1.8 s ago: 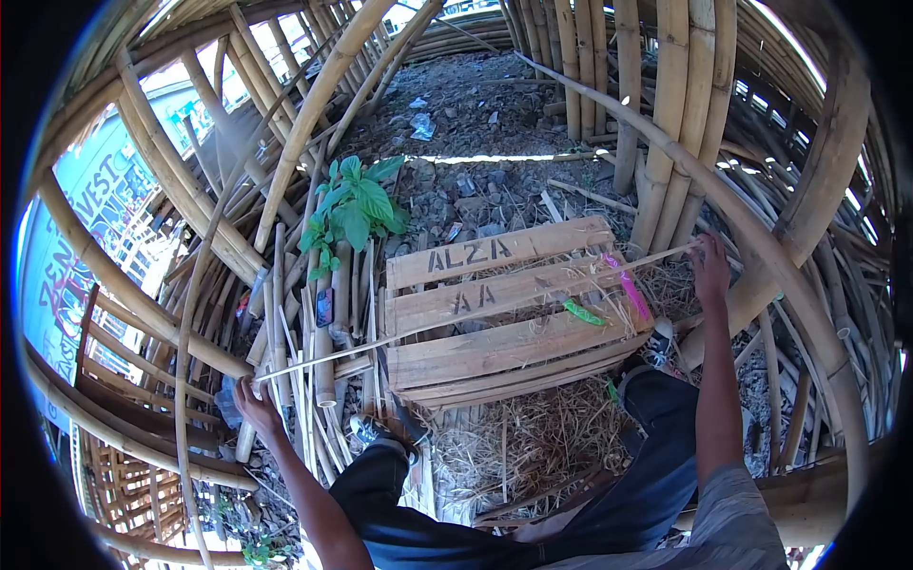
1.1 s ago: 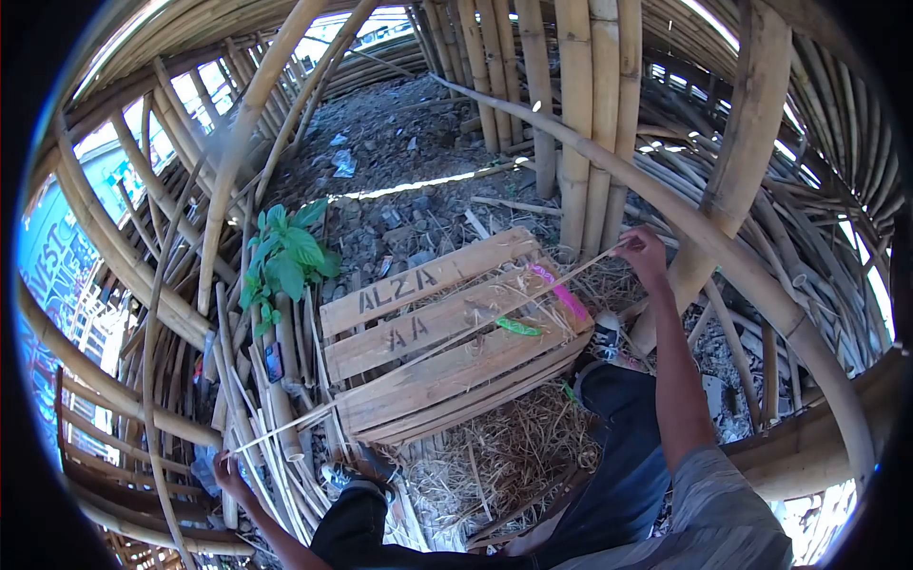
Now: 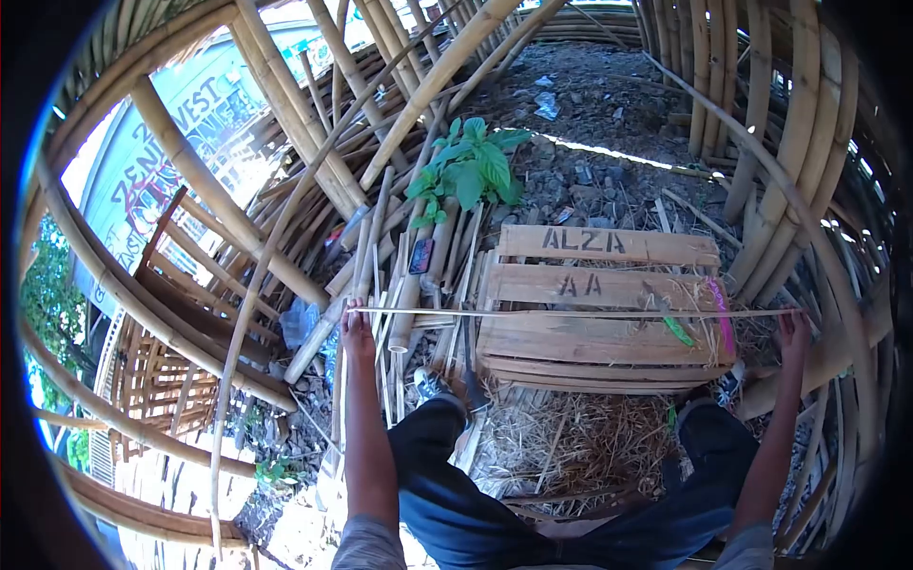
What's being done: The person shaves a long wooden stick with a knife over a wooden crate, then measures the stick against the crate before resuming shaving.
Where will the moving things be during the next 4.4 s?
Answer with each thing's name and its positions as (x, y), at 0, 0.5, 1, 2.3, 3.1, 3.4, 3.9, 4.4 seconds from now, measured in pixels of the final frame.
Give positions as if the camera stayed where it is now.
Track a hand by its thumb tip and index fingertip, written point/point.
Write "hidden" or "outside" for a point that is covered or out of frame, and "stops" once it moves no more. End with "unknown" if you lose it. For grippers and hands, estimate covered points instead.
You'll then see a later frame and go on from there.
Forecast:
long thin bamboo stick: (573, 313) (571, 313) (571, 315) (596, 314) (607, 306) stops
left hand: (354, 313)/(346, 304) (350, 312)/(343, 304) (349, 313)/(347, 303) (356, 313)/(353, 301) (360, 309)/(366, 303) stops
right hand: (794, 311)/(795, 306) (789, 311)/(789, 306) (789, 313)/(789, 313) (784, 308)/(781, 306) (776, 296)/(771, 296) (772, 297)/(765, 295) stops

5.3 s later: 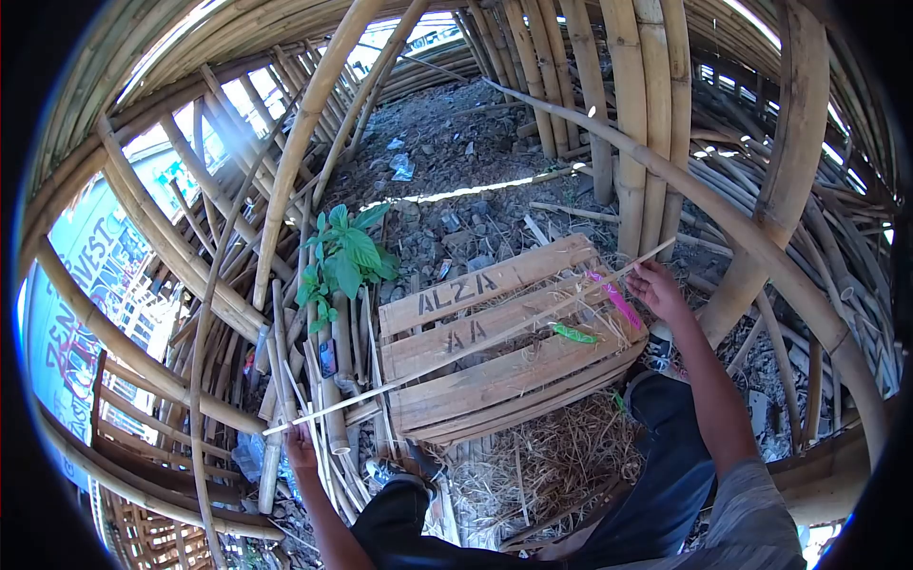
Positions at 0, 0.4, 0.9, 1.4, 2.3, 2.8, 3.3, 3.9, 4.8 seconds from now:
long thin bamboo stick: (476, 346) (471, 352) (379, 365) (408, 324) (488, 377) (486, 378) (488, 383) (491, 381) (492, 371)
green-handled knife: (556, 328) (556, 328) (556, 328) (556, 328) (556, 328) (549, 322) (567, 321) (548, 335) (511, 383)
left hand: (286, 426)/(289, 422) (296, 417)/(297, 414) (414, 362)/(413, 349) (458, 367)/(462, 355) (508, 461)/(515, 454) (502, 439)/(513, 443) (509, 455)/(511, 443) (508, 449)/(520, 434) (502, 446)/(513, 452)
right hand: (640, 264)/(637, 264) (612, 277)/(610, 275) (530, 348)/(525, 353) (508, 401)/(507, 382) (502, 440)/(499, 440) (545, 343)/(546, 338) (579, 326)/(576, 319) (532, 358)/(541, 356) (500, 400)/(516, 395)

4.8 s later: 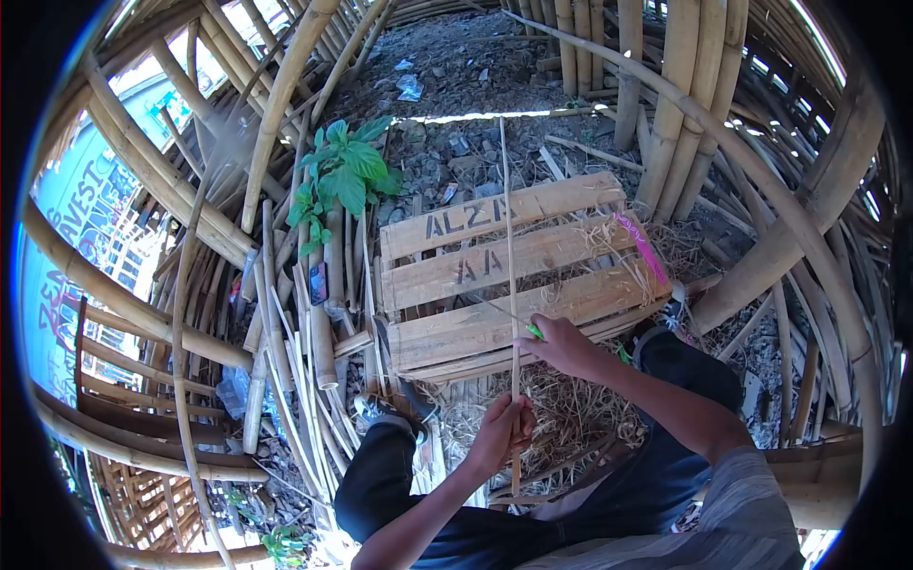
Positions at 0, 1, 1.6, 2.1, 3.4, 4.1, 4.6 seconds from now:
long thin bamboo stick: (514, 311) (506, 311) (512, 320) (511, 328) (524, 340) (504, 332) (502, 333)
green-handled knife: (528, 325) (522, 328) (526, 329) (506, 356) (541, 305) (512, 362) (502, 379)
left hand: (519, 398)/(530, 406) (503, 403)/(513, 415) (506, 391)/(525, 403) (512, 394)/(525, 404) (519, 419)/(524, 434) (499, 401)/(512, 412) (498, 387)/(507, 399)
right hand: (519, 345)/(535, 341) (521, 335)/(541, 336) (509, 353)/(522, 348) (517, 370)/(528, 364) (549, 316)/(564, 318) (522, 373)/(538, 368) (512, 392)/(524, 386)

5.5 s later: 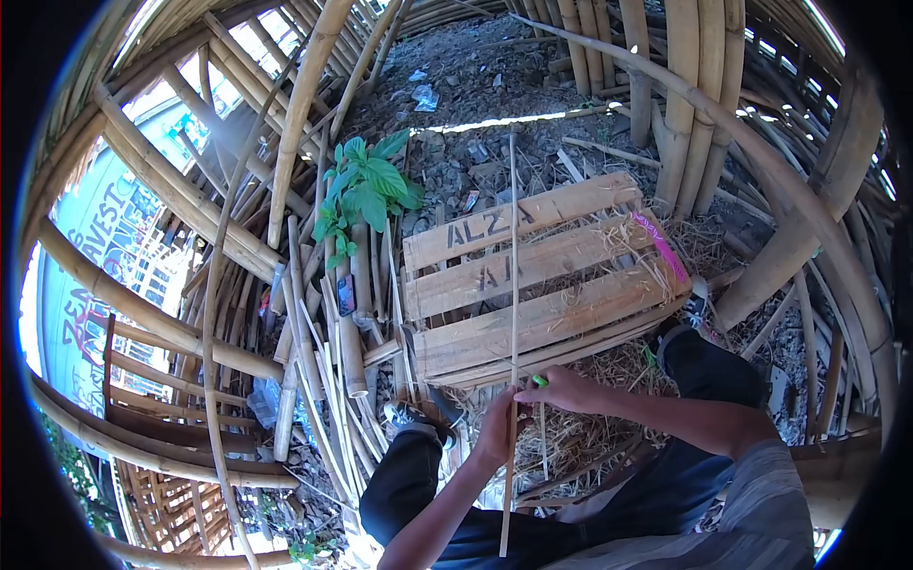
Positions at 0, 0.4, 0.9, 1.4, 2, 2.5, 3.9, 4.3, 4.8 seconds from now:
green-handled knife: (532, 378) (533, 390) (530, 397) (531, 396) (536, 382) (527, 400) (537, 350) (545, 344) (544, 365)
right hand: (518, 397)/(535, 399) (526, 414)/(543, 411) (526, 429)/(536, 420) (529, 423)/(533, 419) (528, 402)/(532, 411) (523, 425)/(529, 428) (539, 372)/(547, 368) (555, 359)/(564, 349) (554, 376)/(567, 369)

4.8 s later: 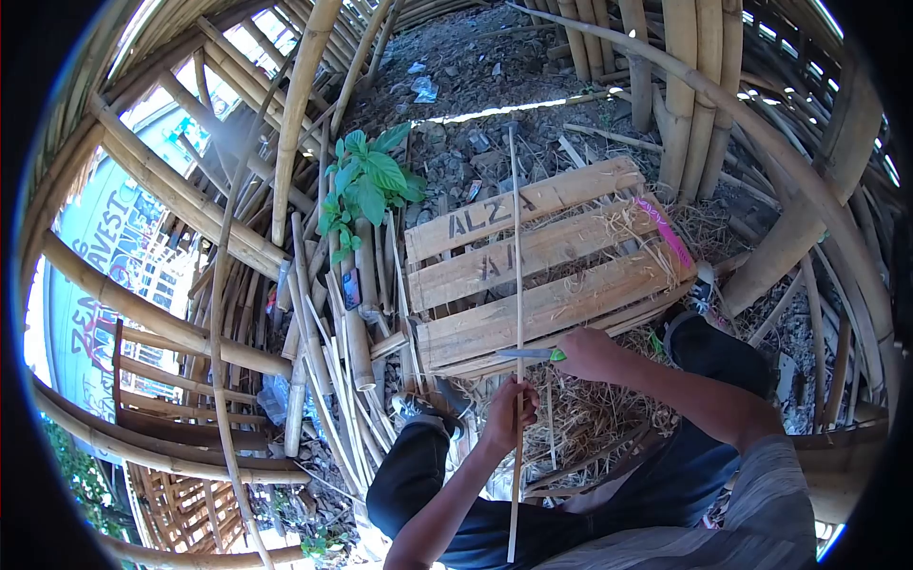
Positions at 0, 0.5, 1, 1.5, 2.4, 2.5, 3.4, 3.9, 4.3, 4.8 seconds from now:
long thin bamboo stick: (519, 339) (547, 347) (540, 347) (536, 345) (528, 343) stops
green-handled knife: (548, 353) (556, 320) (559, 314) (555, 322) (546, 359) (543, 359) (537, 369) (543, 360) (539, 370) (542, 370)
left hand: (517, 378)/(531, 384) (555, 408)/(550, 430) (550, 412)/(546, 431) (550, 407)/(542, 426) (537, 403)/(536, 425) (534, 402)/(534, 424) (544, 402)/(534, 415) stops
right hand: (558, 365)/(571, 358) (563, 332)/(577, 330) (565, 330)/(578, 327) (562, 337)/(576, 336) (553, 366)/(565, 359) (551, 369)/(563, 362) (554, 378)/(563, 370) (557, 369)/(568, 364) (556, 379)/(565, 373) (556, 381)/(564, 373)

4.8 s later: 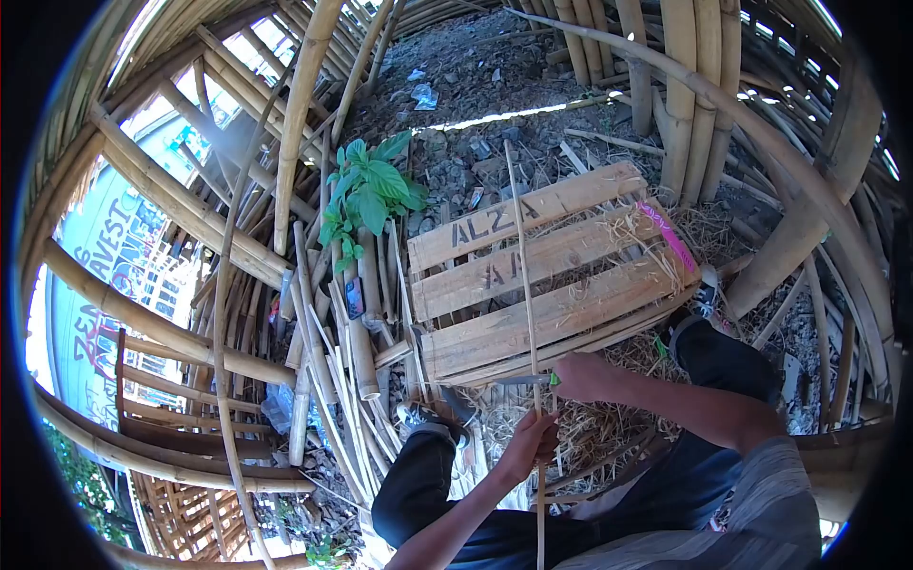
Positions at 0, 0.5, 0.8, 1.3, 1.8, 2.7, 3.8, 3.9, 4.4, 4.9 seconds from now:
long thin bamboo stick: (534, 351) (533, 351) (534, 350) (535, 352) (535, 351) (535, 352) (538, 351) (537, 349) (554, 326) (581, 316)
green-handled knife: (546, 379) (545, 385) (545, 386) (546, 382) (546, 387) (549, 372) (557, 335) (552, 357) (580, 290) (618, 255)
right hand: (560, 389)/(569, 382) (560, 394)/(567, 384) (560, 395)/(568, 385) (561, 390)/(568, 379) (562, 393)/(569, 383) (562, 381)/(572, 373) (567, 349)/(578, 346) (562, 364)/(575, 360) (564, 305)/(564, 323) (601, 248)/(597, 267)

